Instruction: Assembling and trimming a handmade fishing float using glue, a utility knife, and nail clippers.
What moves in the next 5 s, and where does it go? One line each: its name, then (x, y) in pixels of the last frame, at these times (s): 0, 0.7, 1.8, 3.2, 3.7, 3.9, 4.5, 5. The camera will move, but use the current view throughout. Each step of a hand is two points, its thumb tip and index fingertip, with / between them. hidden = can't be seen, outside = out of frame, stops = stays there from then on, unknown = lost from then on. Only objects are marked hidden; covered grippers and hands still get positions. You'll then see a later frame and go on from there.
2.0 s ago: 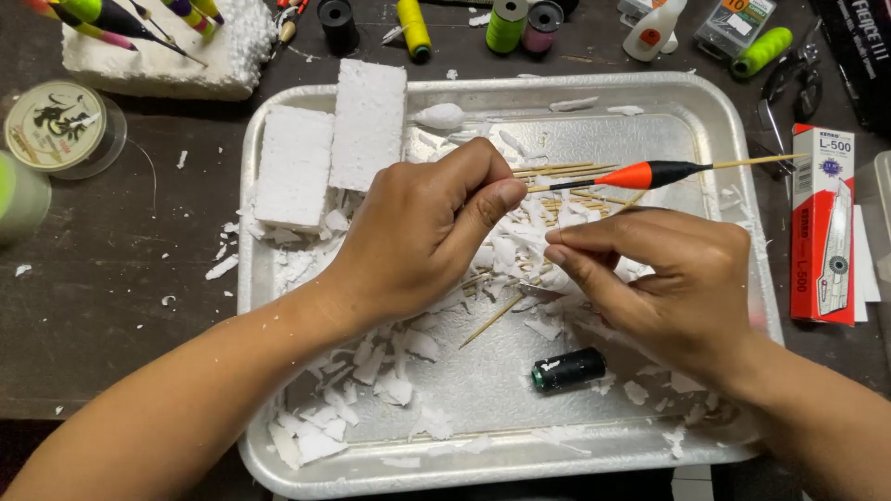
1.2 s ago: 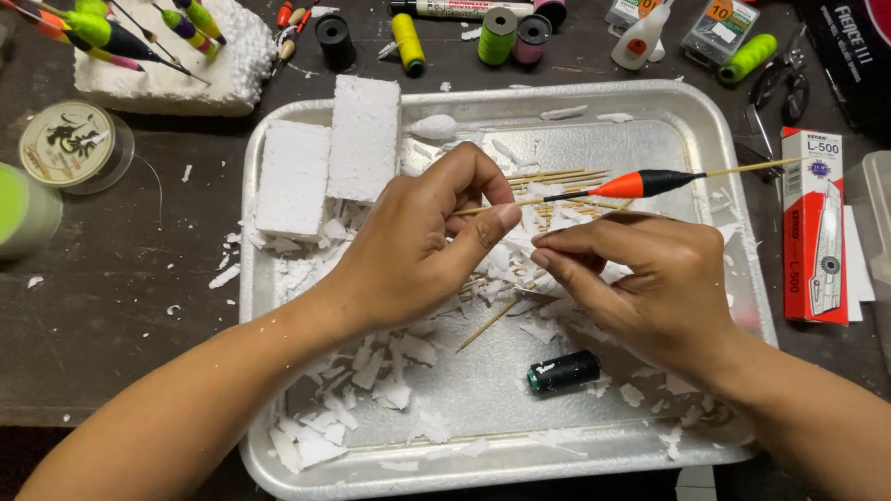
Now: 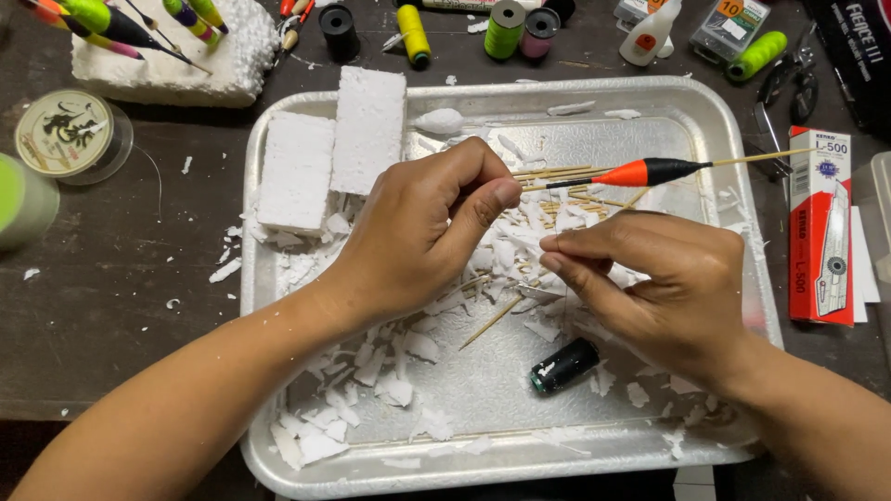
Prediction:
orange and black fishing float: (646, 173) (641, 167) (669, 185) (653, 175) (652, 170) (650, 171) (653, 179) (657, 186)
black thread spool: (564, 366) (564, 366) (564, 366) (556, 358) (567, 366) (577, 372) stops
left hand: (512, 186)/(500, 208) (511, 187)/(503, 193) (530, 213)/(518, 217) (521, 208)/(507, 207) (517, 190)/(505, 204) (513, 188)/(507, 195) (513, 188)/(496, 210) (513, 188)/(505, 216)

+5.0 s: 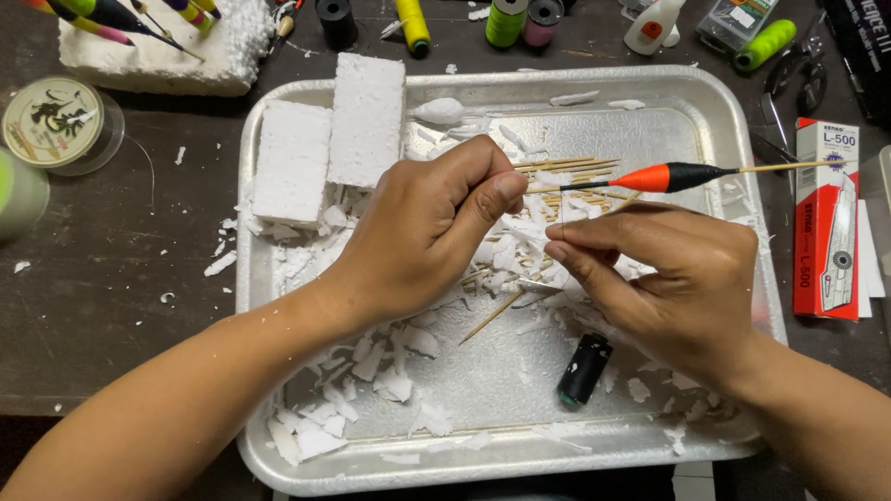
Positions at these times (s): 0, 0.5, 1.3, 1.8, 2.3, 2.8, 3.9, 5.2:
orange and black fishing float: (667, 177) (656, 185) (649, 188) (648, 184) (643, 161) (634, 180) (614, 185) (612, 189)
small white glue bottle: (651, 26) (651, 26) (651, 26) (651, 26) (651, 26) (658, 11) (775, 173) (518, 213)
left hand: (517, 179)/(508, 209) (510, 168)/(504, 212) (551, 219)/(544, 217) (540, 204)/(540, 209) (540, 193)/(535, 196) (527, 195)/(520, 198) (515, 198)/(514, 205) (522, 206)/(509, 216)
right hand: (548, 244)/(556, 233) (548, 240)/(555, 225) (538, 237)/(543, 228) (541, 237)/(552, 225) (879, 236)/outside (660, 20)/outside (780, 220)/(795, 153) (581, 231)/(588, 212)

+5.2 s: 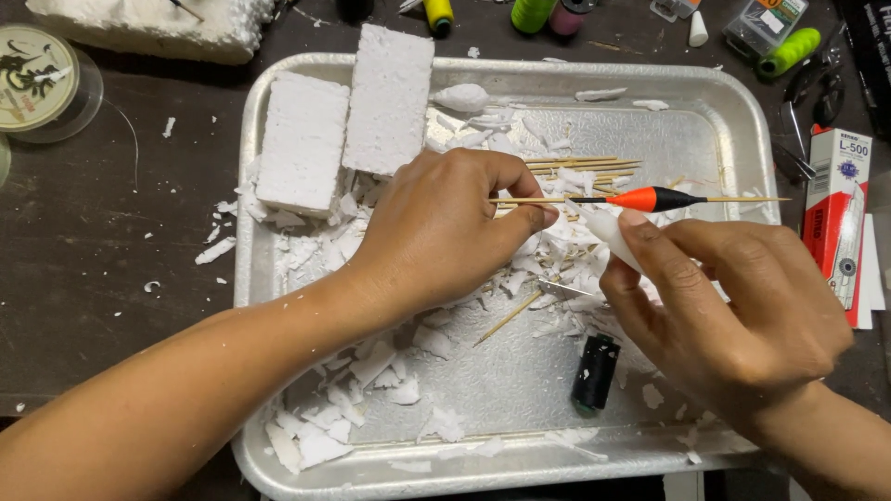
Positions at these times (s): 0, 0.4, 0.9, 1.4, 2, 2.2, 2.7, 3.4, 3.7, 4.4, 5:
small white glue bottle: (614, 234) (612, 234) (615, 233) (614, 235) (611, 232) (610, 234) (608, 234) (608, 232) (605, 233) (605, 231) (734, 224)
right hand: (626, 243)/(631, 223) (622, 242)/(629, 221) (625, 235)/(632, 218) (619, 243)/(628, 219) (614, 250)/(627, 216) (615, 251)/(629, 217) (616, 258)/(629, 217) (618, 248)/(632, 215) (617, 246)/(628, 214) (620, 242)/(628, 215) (702, 240)/(754, 186)

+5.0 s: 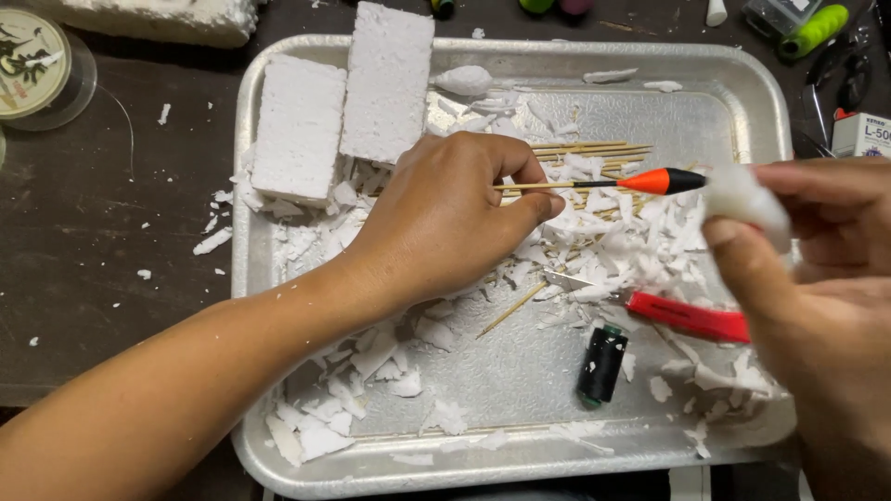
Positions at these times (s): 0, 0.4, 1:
orange and black fishing float: (667, 181) (674, 191) (673, 200)
small white glue bottle: (745, 206) (794, 9) outside
right hand: (710, 227)/(767, 171) outside/(867, 22) outside/(725, 2)

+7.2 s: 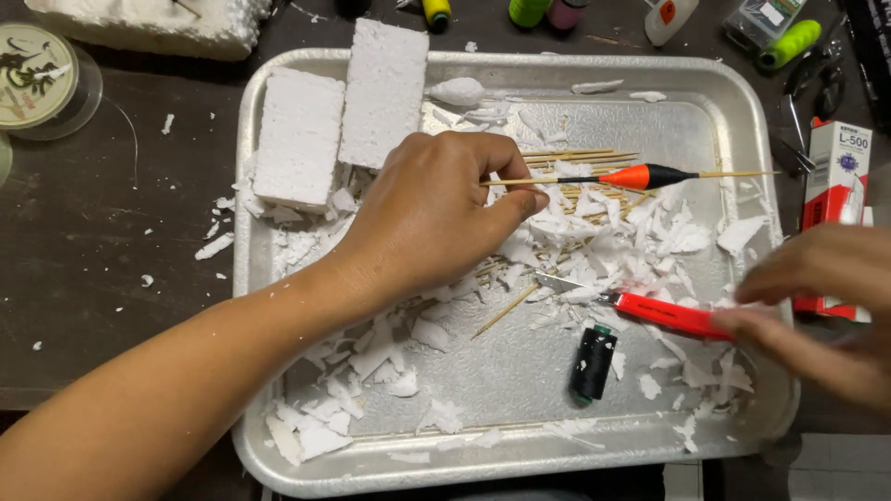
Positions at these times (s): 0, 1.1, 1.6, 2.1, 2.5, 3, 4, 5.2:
orange and black fishing float: (647, 177) (650, 171) (673, 186) (676, 160) (677, 160) (677, 159) (674, 145) (684, 144)
red utility knife: (649, 309) (810, 305) (688, 282) (648, 245) (621, 257) (619, 257) (614, 252) (609, 248)
left hand: (543, 197)/(524, 208) (543, 198)/(524, 211) (564, 212)/(536, 236) (568, 210)/(534, 234) (569, 206)/(539, 231) (564, 206)/(533, 230) (572, 213)/(535, 234) (546, 189)/(525, 245)
right hand: (720, 336)/(737, 301) (850, 338)/(814, 340) (679, 305)/(689, 270) (637, 261)/(662, 243) (608, 272)/(634, 254) (607, 270)/(630, 254) (606, 262)/(626, 249) (596, 261)/(625, 247)

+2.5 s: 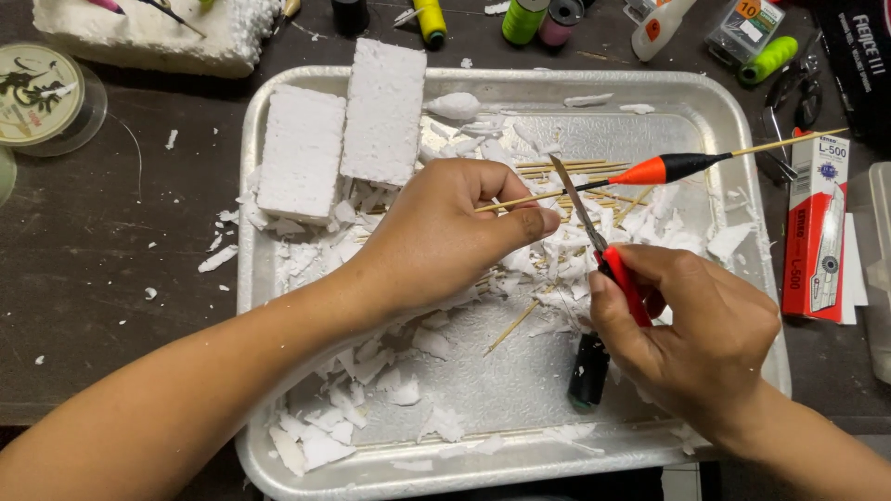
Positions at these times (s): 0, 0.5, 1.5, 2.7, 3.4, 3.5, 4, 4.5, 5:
red utility knife: (613, 262) (610, 261) (606, 256) (601, 253) (618, 256) (616, 257) (615, 258) (607, 255) (624, 247)
left hand: (561, 212)/(533, 237) (557, 212)/(527, 236) (564, 220)/(529, 240) (539, 196)/(520, 250) (549, 187)/(532, 249) (552, 189)/(529, 249) (550, 190)/(529, 249) (539, 195)/(520, 249) (551, 189)/(532, 246)
right hand: (600, 276)/(625, 259) (599, 275)/(622, 258) (598, 267)/(617, 254) (589, 265)/(616, 252) (608, 270)/(628, 254) (606, 271)/(628, 256) (605, 271)/(630, 255) (597, 267)/(623, 254) (615, 258)/(637, 244)

